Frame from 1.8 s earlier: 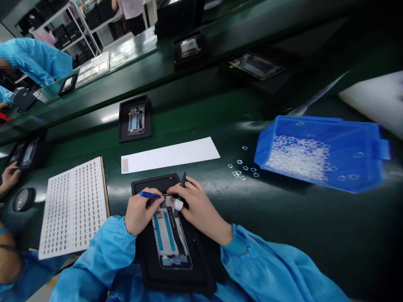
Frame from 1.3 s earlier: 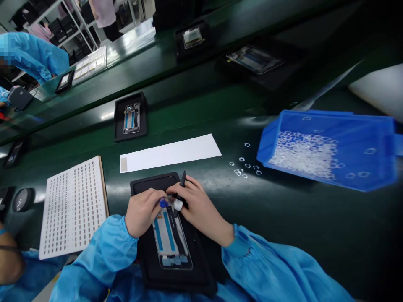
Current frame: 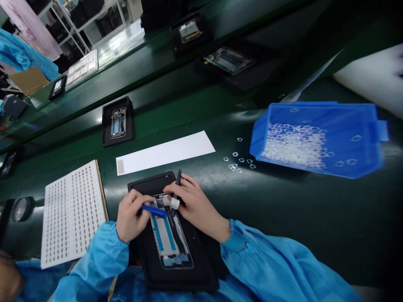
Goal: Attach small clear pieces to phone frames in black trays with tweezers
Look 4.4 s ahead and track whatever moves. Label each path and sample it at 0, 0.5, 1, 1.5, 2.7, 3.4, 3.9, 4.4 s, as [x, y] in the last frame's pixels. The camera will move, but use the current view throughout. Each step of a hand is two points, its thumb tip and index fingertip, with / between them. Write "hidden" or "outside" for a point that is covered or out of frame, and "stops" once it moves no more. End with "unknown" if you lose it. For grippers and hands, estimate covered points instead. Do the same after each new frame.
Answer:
blue pen-shaped tool: [154, 211] [166, 216] [155, 212] [138, 190] [142, 189] [158, 186] [163, 186] [169, 191]
black tweezers with white wrap: [176, 192] [176, 195] [180, 196] [193, 171] [139, 158] [184, 193] [185, 192] [189, 195]
left hand: [145, 200]/[152, 199] [151, 203]/[160, 196] [143, 195]/[152, 188] [124, 188]/[132, 176] [127, 190]/[136, 176] [155, 191]/[156, 192] [159, 192]/[159, 194] [160, 195]/[160, 193]
right hand: [176, 195]/[164, 195] [175, 195]/[164, 195] [174, 191]/[167, 191] [177, 168]/[173, 167] [127, 159]/[136, 160] [166, 190]/[176, 198] [168, 190]/[175, 199] [171, 191]/[179, 201]

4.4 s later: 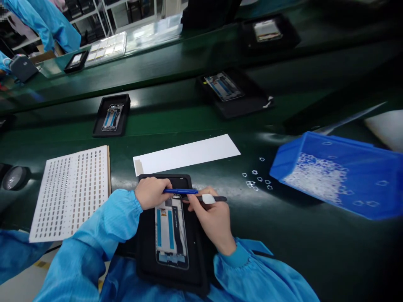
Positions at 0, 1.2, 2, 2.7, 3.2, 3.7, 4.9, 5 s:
blue pen-shaped tool: [179, 191] [141, 266] [147, 293] [100, 224] [100, 235] [110, 117] [135, 160] [129, 204]
black tweezers with white wrap: [207, 199] [217, 206] [219, 206] [241, 192] [239, 192] hidden [227, 175] [232, 176]
black tray with phone frame: [171, 232] [172, 235] [182, 237] [176, 237] [179, 236] [137, 114] [116, 110] [116, 110]
black taped tray with phone frame: [233, 92] [233, 92] [233, 92] [233, 92] [233, 92] [233, 92] [197, 152] [184, 197]
left hand: [170, 193]/[169, 191] [147, 260]/[133, 220] [158, 270]/[138, 214] [121, 230]/[126, 198] [123, 235]/[124, 199] [117, 123]/[112, 118] [145, 164]/[145, 153] [136, 201]/[136, 181]
right hand: [188, 192]/[193, 203] [206, 196]/[195, 186] [208, 196]/[199, 184] [224, 179]/[211, 169] [226, 179]/[212, 168] unknown

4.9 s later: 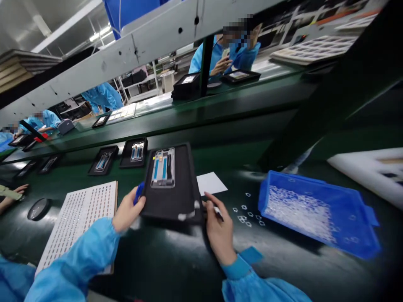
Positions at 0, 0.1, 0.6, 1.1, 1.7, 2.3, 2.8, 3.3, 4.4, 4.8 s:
blue pen-shaped tool: [139, 193] [131, 232] [112, 265] [94, 186] [102, 183] [108, 195] [138, 229] [140, 205] [159, 216] [169, 229]
black tweezers with white wrap: [216, 210] [221, 212] [193, 224] [182, 229] [182, 229] [185, 223] [182, 221] [186, 221] [188, 224] [188, 225]
black taped tray with phone frame: [171, 185] [167, 218] [172, 263] [169, 260] [171, 257] [166, 262] [167, 262] [167, 262] [176, 269] [176, 269]
left hand: [146, 196]/[147, 187] [137, 229]/[139, 212] [118, 260]/[126, 245] [103, 186]/[102, 183] [109, 187]/[108, 183] [122, 197]/[119, 195] [154, 220]/[153, 220] [157, 211]/[151, 210] [168, 219]/[168, 219] [171, 224]/[172, 224]
right hand: [208, 200]/[203, 194] [211, 201]/[210, 193] [179, 218]/[180, 209] [180, 227]/[171, 212] [180, 234]/[170, 213] [168, 222]/[169, 212] [163, 217]/[168, 211] [173, 218]/[176, 209] [184, 226]/[176, 220] [186, 227]/[176, 220]

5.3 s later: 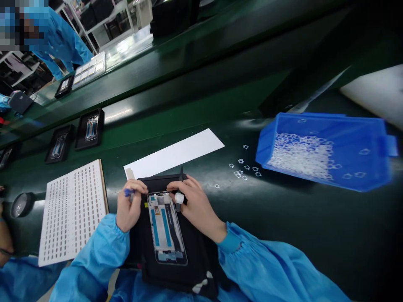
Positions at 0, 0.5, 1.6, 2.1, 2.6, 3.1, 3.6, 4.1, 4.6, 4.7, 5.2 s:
blue pen-shaped tool: [129, 192] [166, 220] [142, 188] [143, 189] [143, 188] [137, 186] [157, 188] [159, 190] [163, 191] [165, 191] [167, 191]
black tweezers with white wrap: [180, 194] [178, 197] [154, 162] [142, 160] [141, 160] [173, 166] [184, 193] [184, 193] [184, 193] [184, 193] [183, 197]
left hand: [140, 190]/[145, 193] [147, 202]/[159, 197] [129, 186]/[135, 176] [129, 190]/[138, 176] [130, 189]/[137, 176] [128, 184]/[133, 175] [157, 192]/[155, 197] [157, 194]/[156, 198] [158, 195]/[158, 195] stops
right hand: [177, 194]/[168, 192] [176, 197]/[167, 195] [140, 162]/[144, 165] [134, 163]/[139, 164] [134, 163]/[138, 164] [154, 165]/[162, 170] [168, 191]/[174, 197] [168, 191]/[174, 197] [169, 191]/[173, 198] [169, 191]/[174, 198] [167, 194]/[174, 201]

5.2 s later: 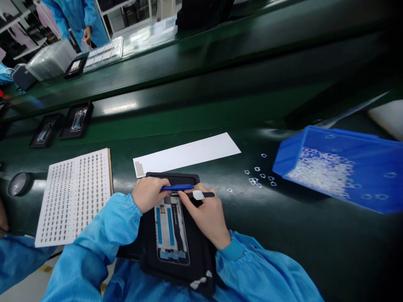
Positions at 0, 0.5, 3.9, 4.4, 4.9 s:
blue pen-shaped tool: [177, 188] [141, 205] hidden hidden hidden
black tweezers with white wrap: [197, 195] [221, 198] hidden hidden hidden
left hand: [168, 190]/[167, 189] [146, 207]/[145, 195] unknown
right hand: [181, 190]/[186, 198] [203, 189]/[196, 188] unknown

